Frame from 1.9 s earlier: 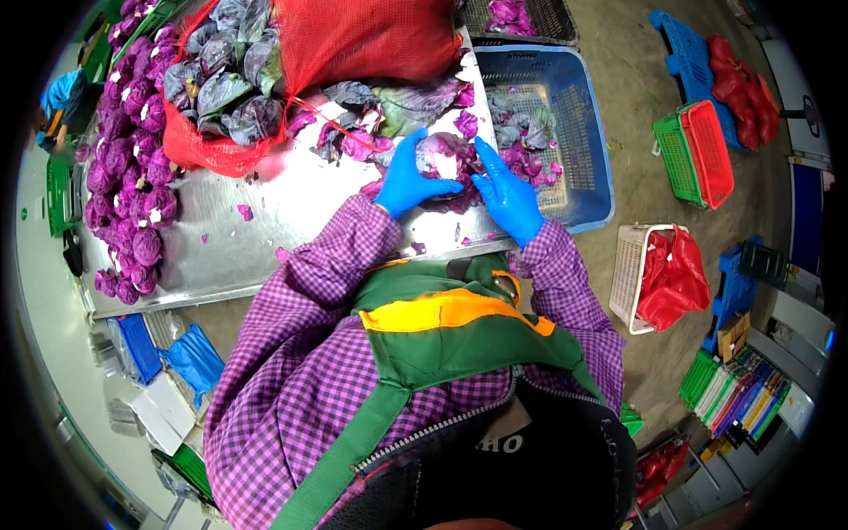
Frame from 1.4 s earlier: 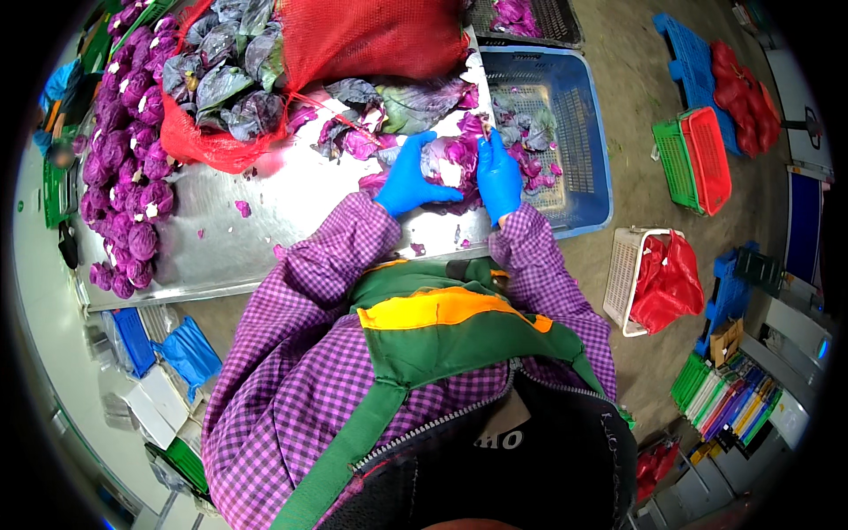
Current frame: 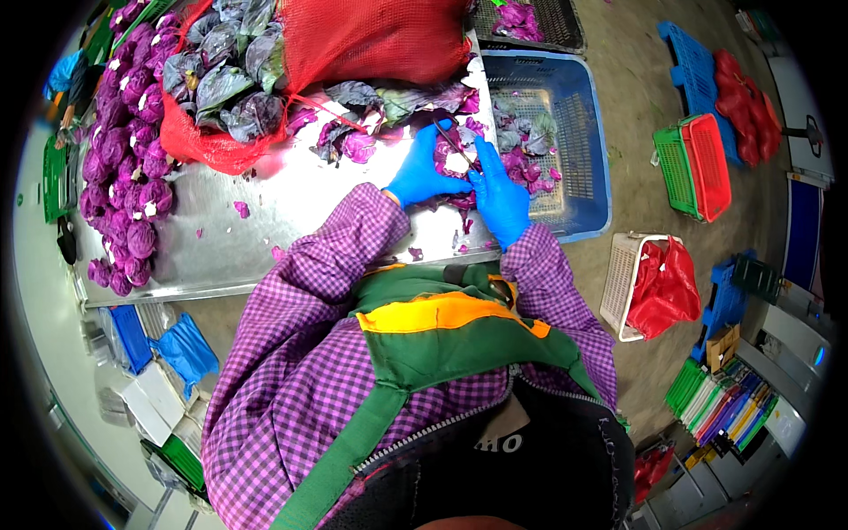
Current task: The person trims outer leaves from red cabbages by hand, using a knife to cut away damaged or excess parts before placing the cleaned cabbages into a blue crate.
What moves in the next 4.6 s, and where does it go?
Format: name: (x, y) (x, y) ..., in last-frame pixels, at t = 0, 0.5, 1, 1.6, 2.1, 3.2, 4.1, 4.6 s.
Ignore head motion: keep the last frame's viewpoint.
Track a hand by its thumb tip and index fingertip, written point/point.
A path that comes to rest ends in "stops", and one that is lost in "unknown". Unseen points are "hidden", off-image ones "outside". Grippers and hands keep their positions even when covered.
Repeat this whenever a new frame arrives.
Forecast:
large red cabbage: (456, 154) (444, 164) (444, 159) (443, 173) (434, 173) (423, 165) (419, 164) (437, 147)
curved knife with wooden handle: (458, 147) (491, 156) (519, 164) (532, 135) (486, 160) (477, 158) (470, 149) (529, 143)
left hand: (470, 188)/(447, 124) (457, 198)/(435, 133) (454, 188)/(422, 132) (449, 208)/(431, 139) (437, 208)/(415, 139) (430, 188)/(410, 130) (427, 196)/(403, 129) (434, 136)/(426, 126)
right hand: (474, 176)/(483, 142) (517, 151)/(513, 151) (494, 180)/(499, 178) (511, 138)/(523, 131) (473, 175)/(474, 171) (464, 165)/(465, 148) (452, 152)/(461, 146) (497, 149)/(521, 139)

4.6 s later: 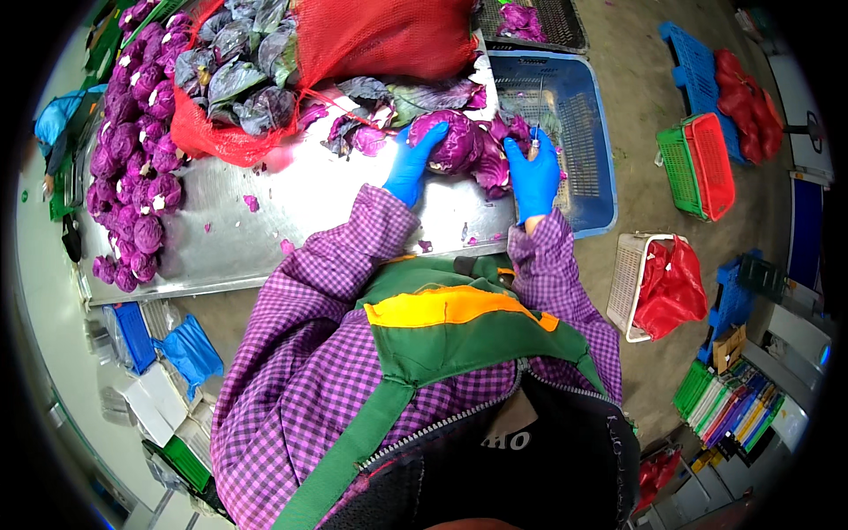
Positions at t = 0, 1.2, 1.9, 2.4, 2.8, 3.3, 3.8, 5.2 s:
large red cabbage: (445, 140) (446, 148) (451, 154) (460, 163) (452, 144) (456, 143) (451, 142) (440, 149)
curved knife with wooden handle: (534, 135) (496, 135) (532, 149) (523, 134) (495, 144) (504, 126) (499, 132) (452, 149)
left hand: (442, 129)/(433, 120) (456, 145)/(431, 126) (466, 163)/(429, 128) (469, 188)/(444, 130) (453, 131)/(451, 128) (464, 142)/(450, 130) (439, 132)/(443, 130) (400, 131)/(446, 139)
right hand: (503, 142)/(526, 132) (485, 156)/(489, 149) (511, 164)/(517, 161) (516, 146)/(521, 146) (476, 158)/(493, 146) (488, 155)/(495, 152) (478, 155)/(488, 142) (466, 176)/(487, 134)

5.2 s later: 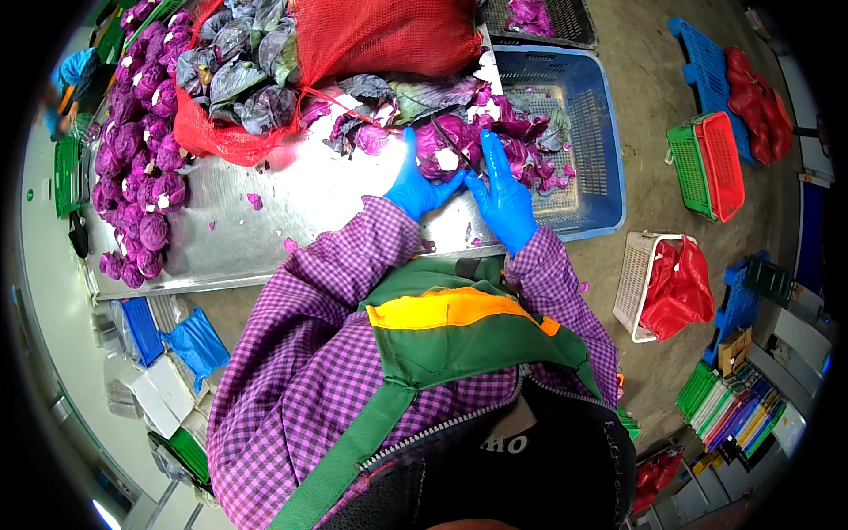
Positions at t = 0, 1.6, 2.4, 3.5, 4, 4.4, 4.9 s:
large red cabbage: (445, 148) (458, 156) (462, 182) (454, 133) (444, 132) (449, 149) (437, 157)
curved knife with wooden handle: (456, 150) (493, 160) (506, 174) (531, 136) (503, 127) (501, 105) (586, 129)
left hand: (404, 130)/(451, 138) (416, 130)/(470, 133) (428, 138)/(483, 161) (426, 166)/(414, 97) (400, 131)/(433, 116) (418, 147)/(442, 133) (380, 139)/(457, 126)
right hand: (470, 177)/(492, 134) (484, 171)/(496, 140) (485, 188)/(491, 147) (492, 159)/(489, 141) (478, 148)/(487, 123) (471, 171)/(485, 139) (555, 141)/(552, 134)

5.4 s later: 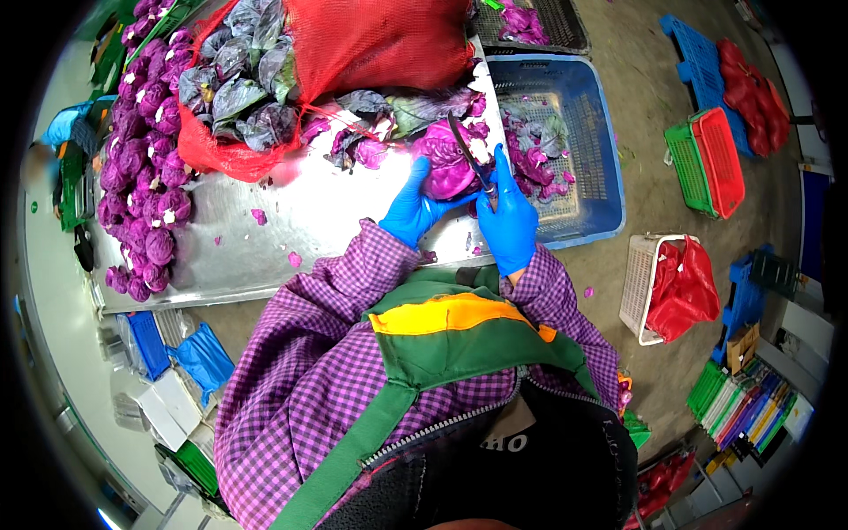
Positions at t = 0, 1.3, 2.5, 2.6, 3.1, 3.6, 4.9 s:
large red cabbage: (448, 162) (171, 174) hidden hidden hidden hidden hidden
small red cabbage: (270, 126) (270, 126) (411, 168) (435, 168) (440, 168) (447, 167) (455, 178)
curved knife with wooden handle: (470, 156) (512, 172) (465, 197) (476, 164) (528, 169) (473, 194) (473, 171)
left hand: (417, 155)/(447, 148) (155, 186)/(147, 184) (433, 217)/(385, 136) (454, 198)/(415, 136) (456, 188)/(423, 140) (462, 184)/(431, 138) (460, 192)/(449, 154)
right hand: (485, 196)/(504, 147) (501, 177)/(505, 165) (448, 158)/(448, 148) (452, 165)/(457, 144) (509, 172)/(524, 163) (470, 204)/(476, 203) (482, 193)/(490, 156)

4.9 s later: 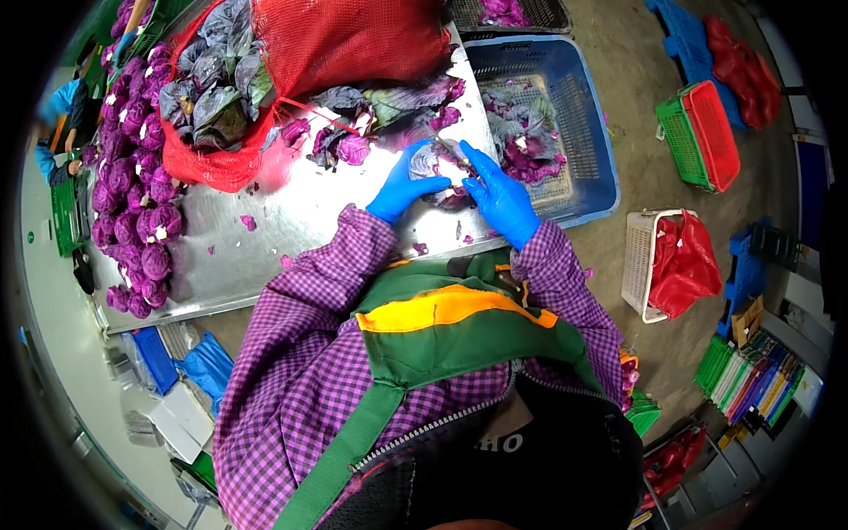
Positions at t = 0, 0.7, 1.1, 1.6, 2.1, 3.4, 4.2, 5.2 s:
small red cabbage: (439, 167) (446, 161) (456, 172) (451, 165) (449, 175) (452, 165) (454, 174) (441, 166)
curved knife with wooden handle: (456, 159) (474, 164) (517, 137) (463, 157) (542, 141) (482, 164) (497, 140) (457, 156)
left hand: (445, 181)/(431, 143) (456, 179)/(432, 131) (466, 198)/(445, 138) (466, 177)/(434, 132) (455, 196)/(445, 134) (471, 197)/(434, 126) (460, 207)/(452, 141) (461, 194)/(425, 139)
right hand: (467, 181)/(472, 142) (473, 173)/(480, 148) (509, 149)/(518, 132) (475, 187)/(488, 150) (528, 147)/(543, 136) (470, 176)/(481, 145) (487, 159)/(496, 149) (456, 179)/(460, 142)

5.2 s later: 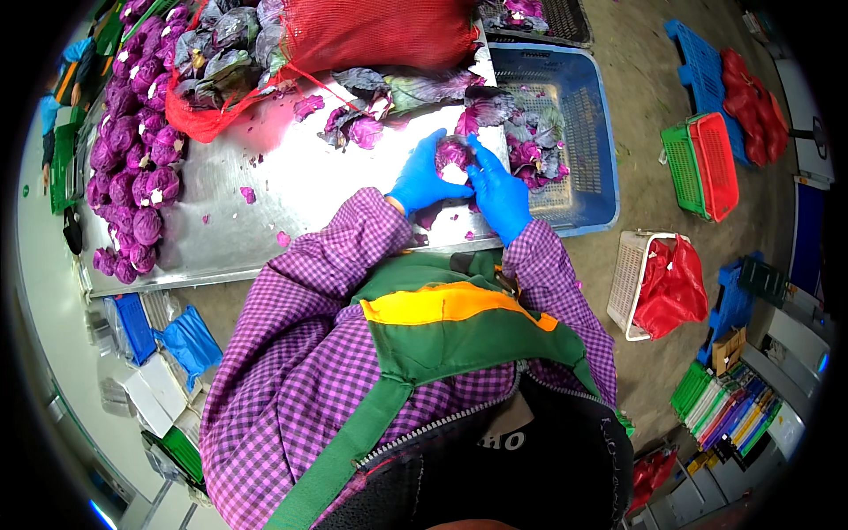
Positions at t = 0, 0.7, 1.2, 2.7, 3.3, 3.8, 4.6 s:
small red cabbage: (452, 160) (462, 159) (464, 159) (445, 165) (424, 149) (422, 133) (436, 147)
curved knife with wooden handle: (472, 152) (493, 153) (483, 145) (486, 143) (508, 136) (470, 142) (508, 156)
left hand: (470, 190)/(441, 132) (472, 193)/(452, 132) (475, 191)/(457, 130) (449, 197)/(443, 134) (438, 180)/(411, 118) (442, 169)/(398, 102) (433, 161)/(429, 128)
right hand: (468, 174)/(476, 139) (483, 176)/(501, 137) (485, 165)/(488, 146) (486, 175)/(487, 167) (485, 150)/(494, 137) (448, 159)/(468, 137) (477, 169)/(505, 140)

